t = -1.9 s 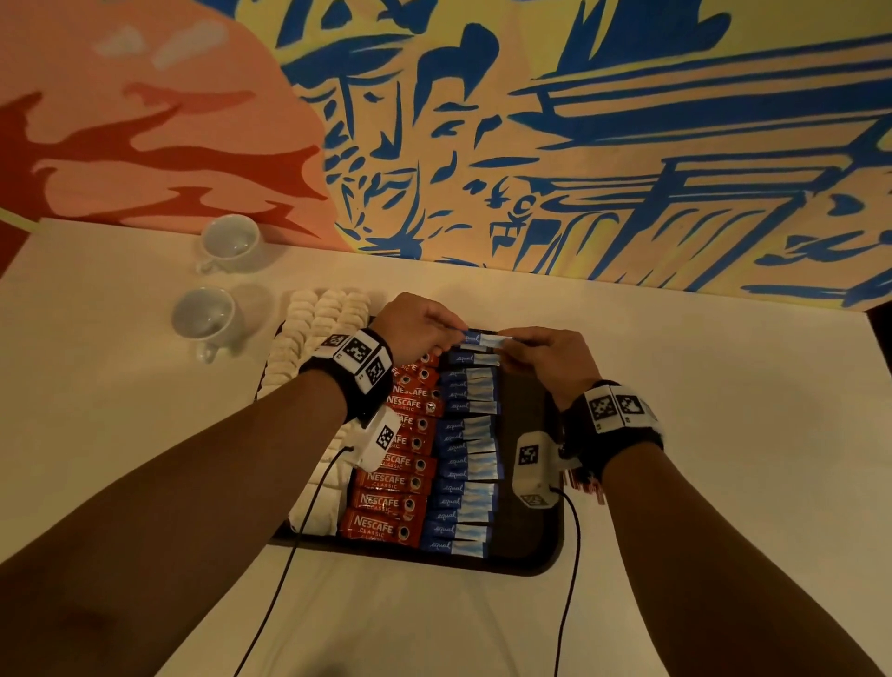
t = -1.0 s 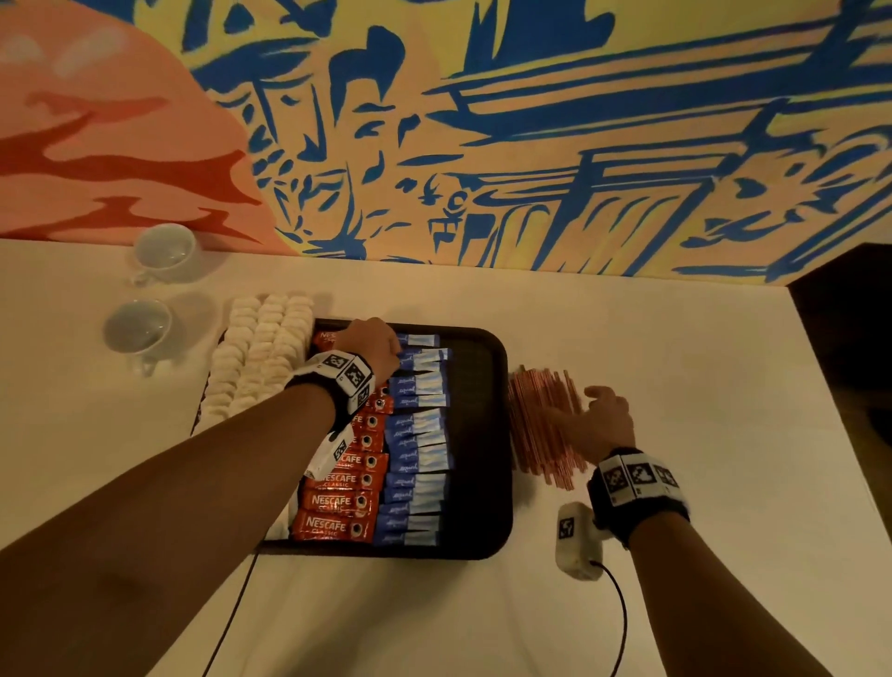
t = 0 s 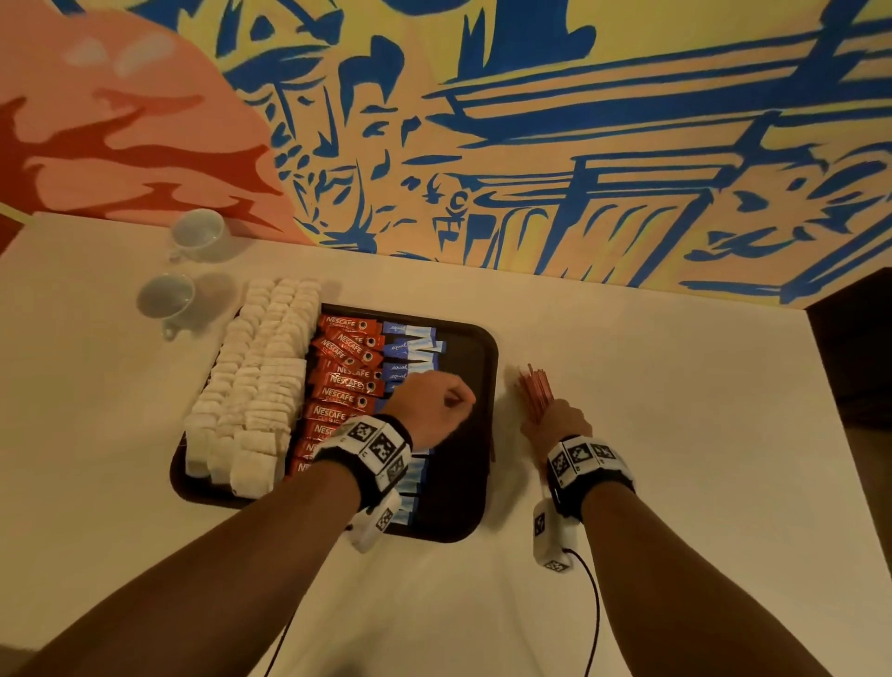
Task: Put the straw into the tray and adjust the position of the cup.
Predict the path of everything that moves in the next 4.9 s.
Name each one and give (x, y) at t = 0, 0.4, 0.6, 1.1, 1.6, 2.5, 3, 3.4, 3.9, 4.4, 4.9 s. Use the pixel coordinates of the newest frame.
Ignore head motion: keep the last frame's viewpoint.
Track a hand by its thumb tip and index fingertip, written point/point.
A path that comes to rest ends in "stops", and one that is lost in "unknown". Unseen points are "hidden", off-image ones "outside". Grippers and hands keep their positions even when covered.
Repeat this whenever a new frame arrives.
bundle of red straws: (541, 412) (581, 424) (592, 425) (584, 422) (588, 421) (634, 454) (654, 491) (670, 525) (698, 579) outside hidden
pair of red straws: hidden (540, 434) (540, 434) (540, 434) (519, 428) (553, 436) (560, 452) (559, 460) (555, 521) hidden hidden
left hand: (469, 400)/(475, 398) (509, 441)/(514, 437) (513, 446)/(506, 432) (532, 502)/(509, 431) (536, 498)/(523, 436) (544, 467)/(534, 457) (537, 472)/(531, 457) (532, 470)/(529, 465) (584, 506)/(569, 500) (515, 453)/(509, 456) (421, 465)/(462, 449)
right hand: (523, 425)/(546, 420) (545, 420)/(565, 428) (543, 408)/(562, 416) (545, 420)/(560, 422) (556, 425)/(568, 430) (586, 450)/(605, 453) (598, 462)/(598, 455) (602, 476)/(604, 477) (575, 461)/(563, 483) (572, 429)/(553, 456) (393, 426)/(411, 411)

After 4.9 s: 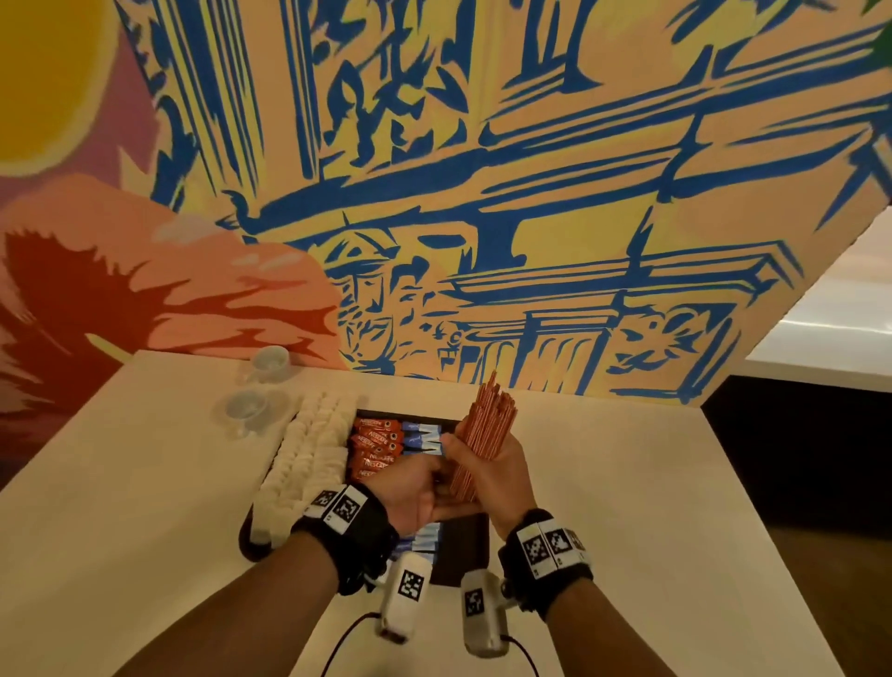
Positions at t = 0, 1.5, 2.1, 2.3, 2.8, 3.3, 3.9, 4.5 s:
bundle of red straws: (481, 436) (458, 475) (510, 534) (506, 530) (490, 500) (471, 481) stops
single red straw: hidden (425, 672) outside outside (405, 502) (453, 464) hidden hidden
left hand: (458, 470)/(479, 464) (447, 445)/(470, 408) (413, 671)/(432, 658) (405, 656)/(419, 649) (410, 531)/(398, 533) (457, 489)/(451, 497) (457, 477)/(449, 482) (456, 480)/(452, 463)
right hand: (446, 438)/(454, 433) (430, 459)/(429, 470) (481, 506)/(484, 524) (481, 510)/(481, 523) (470, 490)/(472, 496) (456, 471)/(476, 477) (469, 467)/(478, 475) (466, 473)/(473, 459)

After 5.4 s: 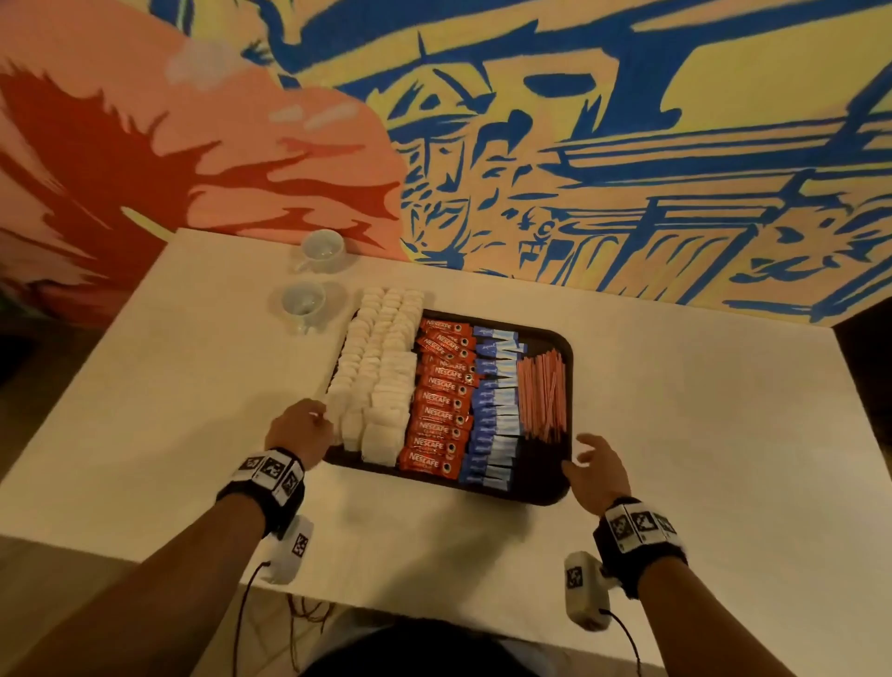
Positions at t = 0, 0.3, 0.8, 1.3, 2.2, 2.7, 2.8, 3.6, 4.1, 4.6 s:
dark tray of sachets: (449, 401) (451, 403) (457, 367) (458, 345) (458, 336) stops
white cup: (322, 250) (322, 250) (322, 250) (322, 250) (322, 250) (322, 250) (324, 248) (308, 239) (545, 313) (604, 300)
white cup: (302, 302) (302, 302) (302, 302) (302, 302) (302, 302) (304, 299) (303, 299) (387, 299) (620, 353) (618, 360)
left hand: (324, 421)/(326, 414) (319, 438)/(319, 435) (331, 407)/(334, 393) (337, 383)/(338, 372) (267, 280)/(268, 275) (304, 266)/(302, 268) (303, 266)/(302, 267) (288, 251)/(296, 261) (523, 325)/(524, 333) (591, 311)/(589, 320)
right hand: (562, 464)/(578, 440) (557, 493)/(570, 466) (568, 455)/(568, 425) (567, 422)/(566, 394) (320, 335)/(328, 336) (282, 316)/(304, 330) (286, 318)/(300, 333) (400, 327)/(399, 343) (632, 383)/(631, 392) (631, 390)/(633, 399)

